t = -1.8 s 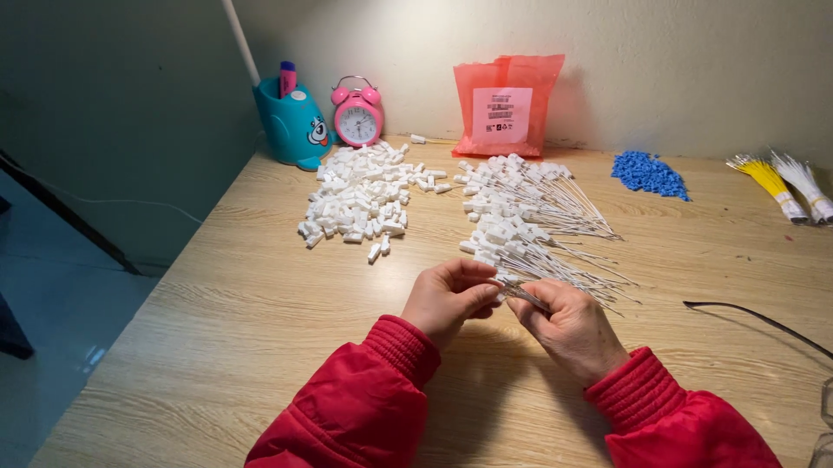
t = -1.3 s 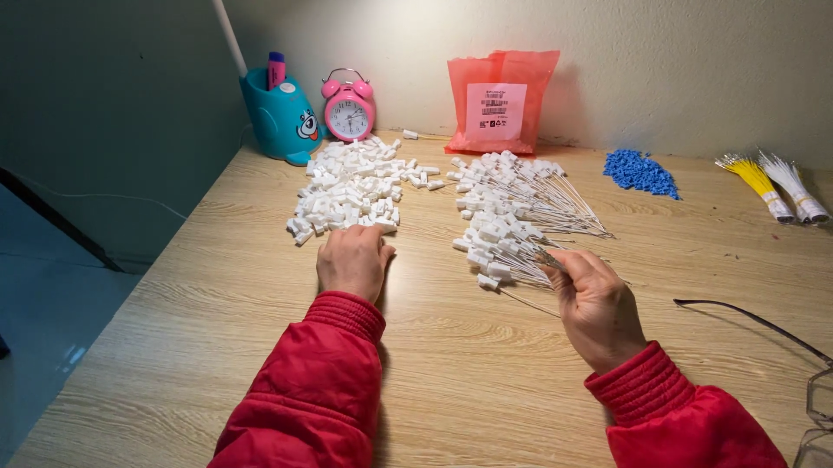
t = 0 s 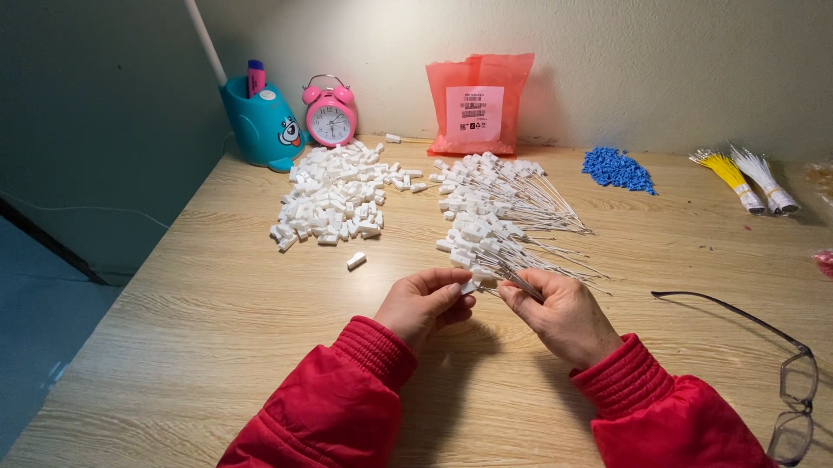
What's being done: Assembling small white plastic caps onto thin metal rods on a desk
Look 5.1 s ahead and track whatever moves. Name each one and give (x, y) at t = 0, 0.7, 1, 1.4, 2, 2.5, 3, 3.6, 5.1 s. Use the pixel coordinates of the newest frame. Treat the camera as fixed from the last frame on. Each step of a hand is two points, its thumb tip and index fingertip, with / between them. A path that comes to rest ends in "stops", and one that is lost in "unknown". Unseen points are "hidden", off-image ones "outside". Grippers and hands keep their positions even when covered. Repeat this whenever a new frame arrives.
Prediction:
bundle of thin metal rods: (518, 279) (518, 285) (515, 290) (508, 292) (534, 257) (512, 267) (511, 278) (521, 279) (521, 282)
small white plastic cap: (355, 261) (355, 261) (355, 261) (355, 261) (355, 261) hidden hidden (469, 297) (464, 282)
left hand: (462, 290)/(469, 276) (463, 290)/(469, 280) (466, 296)/(471, 285) (471, 296)/(474, 286) (475, 290)/(477, 279) (366, 265)/(357, 246) (471, 285)/(476, 276) (469, 282)/(478, 279) (454, 265)/(459, 279)
right hand: (509, 292)/(501, 294) (509, 294)/(508, 301) (507, 299)/(502, 299) (504, 301)/(496, 302) (534, 260)/(528, 265) (510, 277)/(510, 291) (498, 287)/(502, 302) (498, 289)/(496, 290) (506, 286)/(507, 293)

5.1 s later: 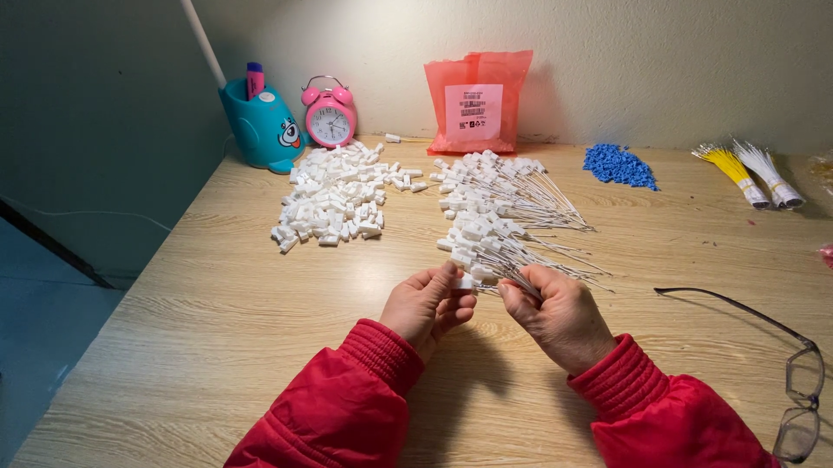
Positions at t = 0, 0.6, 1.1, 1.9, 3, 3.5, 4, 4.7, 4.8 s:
bundle of thin metal rods: (522, 281) (508, 294) (505, 295) (524, 257) (509, 273) (521, 264) (522, 282) stops
small white plastic cap: (465, 281) (471, 288) (472, 289) (489, 309) stops
left hand: (455, 264)/(460, 279) (466, 268)/(463, 283) (468, 273)/(464, 287) (383, 249)/(380, 249) (476, 289)/(475, 288) (476, 287)/(475, 287) (463, 288)/(471, 276) (467, 296)/(468, 275) (468, 297)/(469, 277)
right hand: (507, 285)/(509, 292) (496, 297)/(495, 295) (496, 302)/(495, 296) (528, 267)/(522, 265) (499, 284)/(499, 297) (505, 274)/(501, 291) (507, 290)/(501, 289) (506, 298)/(506, 294) (505, 300)/(506, 296)

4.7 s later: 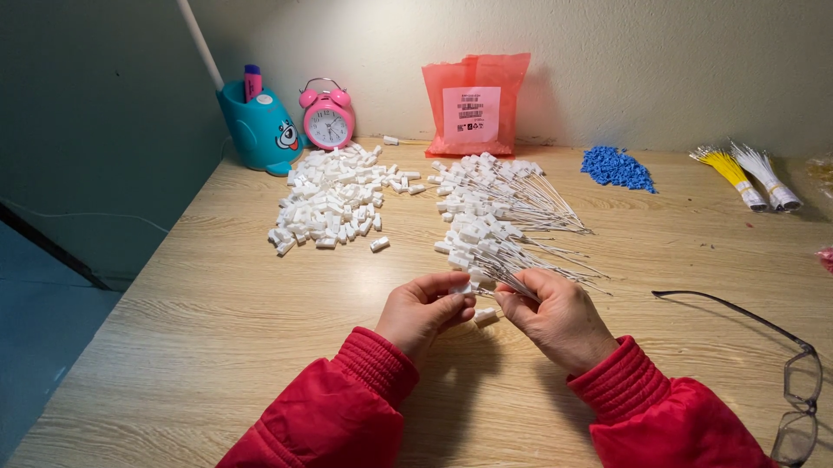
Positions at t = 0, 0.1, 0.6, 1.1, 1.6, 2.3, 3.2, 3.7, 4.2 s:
bundle of thin metal rods: (517, 285) (514, 285) (504, 292) (507, 288) (503, 297) (551, 249) (525, 264) (511, 273) (500, 285)
small white plastic cap: (462, 290) (462, 290) (469, 297) (467, 295) (474, 300) (484, 293) (455, 276) hidden hidden
left hand: (465, 298)/(466, 278) (466, 299)/(466, 279) (463, 299)/(466, 282) (461, 297)/(462, 283) (469, 298)/(470, 290) (488, 295)/(495, 287) (384, 235)/(387, 223) (477, 289)/(480, 281) (484, 291)/(483, 293)
right hand: (503, 301)/(504, 297) (503, 302)/(504, 298) (500, 298)/(498, 295) (502, 297)/(501, 295) (496, 299)/(496, 301) (543, 250)/(532, 255) (517, 277)/(508, 269) (509, 286)/(511, 299) (499, 294)/(505, 310)

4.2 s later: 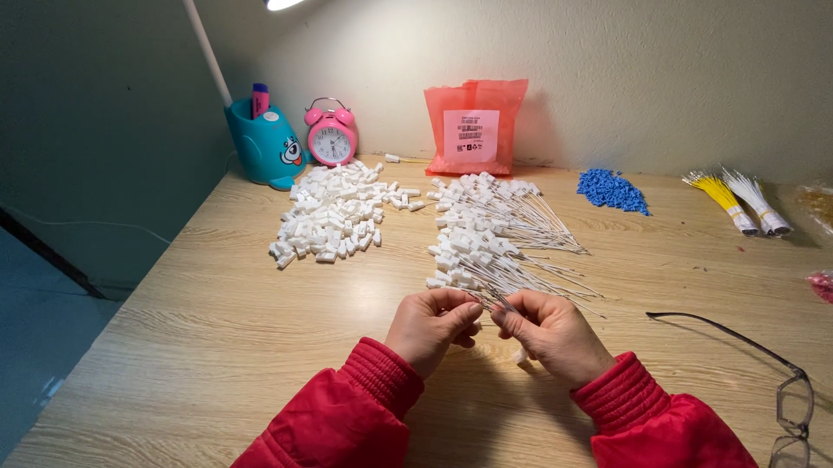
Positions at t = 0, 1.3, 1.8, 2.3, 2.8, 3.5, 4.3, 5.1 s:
bundle of thin metal rods: (496, 302) (534, 287) (526, 295) (518, 302) (508, 306) (514, 294) (515, 275) (497, 296)
small white plastic cap: hidden (469, 303) (469, 305) (472, 308) (474, 311) (487, 304) stops
left hand: (480, 307)/(479, 309) (465, 292)/(474, 294) (458, 287)/(476, 298) (462, 290)/(478, 301) (466, 292)/(479, 303) (382, 244)/(378, 231) (403, 286)/(396, 264) (437, 310)/(452, 303)
right hand: (495, 311)/(500, 327) (518, 296)/(515, 297) (515, 308)/(511, 305) (509, 320)/(504, 317) (502, 318)/(496, 315) (519, 300)/(514, 294) (518, 291)/(502, 289) (501, 308)/(492, 317)

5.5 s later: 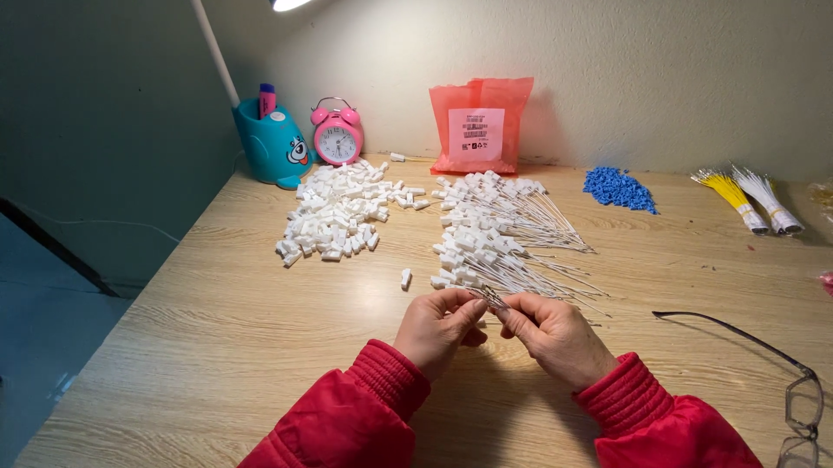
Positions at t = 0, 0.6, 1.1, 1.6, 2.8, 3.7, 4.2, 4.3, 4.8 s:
bundle of thin metal rods: (496, 300) (517, 295) (517, 301) (519, 304) (514, 306) (502, 305) (514, 282) (514, 285) (497, 303)
left hand: (485, 302)/(486, 309) (479, 314)/(476, 281) (480, 322)/(471, 278) (485, 321)/(475, 282) (469, 310)/(465, 288) (478, 298)/(475, 284) (410, 284)/(416, 274) (412, 285)/(418, 274) (484, 305)/(480, 295)
right hand: (500, 313)/(498, 329) (509, 304)/(502, 309) (507, 315)/(505, 319) (510, 318)/(506, 321) (505, 316)/(504, 313) (498, 308)/(492, 309) (517, 287)/(508, 285) (516, 292)/(505, 290) (495, 312)/(489, 322)

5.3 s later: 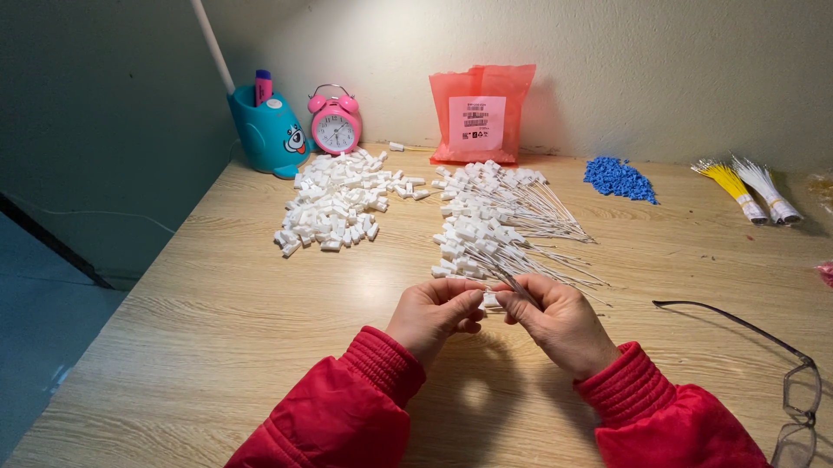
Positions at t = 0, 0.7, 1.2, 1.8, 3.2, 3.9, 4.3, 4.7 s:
bundle of thin metal rods: (513, 283) (521, 287) (519, 293) (514, 295) (503, 299) (514, 275) (504, 282) (499, 283)
small white plastic cap: (488, 299) (469, 289) (472, 291) (475, 292) (482, 298) stops
left hand: (483, 296)/(482, 288) (463, 284)/(465, 273) (464, 279)/(464, 273) (467, 284)/(469, 276) (476, 295)/(475, 289) (390, 259)/(385, 248) (416, 277)/(407, 277) (459, 286)/(467, 265)
right hand: (497, 292)/(497, 295) (505, 296)/(503, 292) (504, 300)/(501, 296) (503, 300)/(501, 298) (495, 305)/(496, 305) (514, 287)/(511, 281) (501, 292)/(504, 314) (499, 296)/(495, 309)

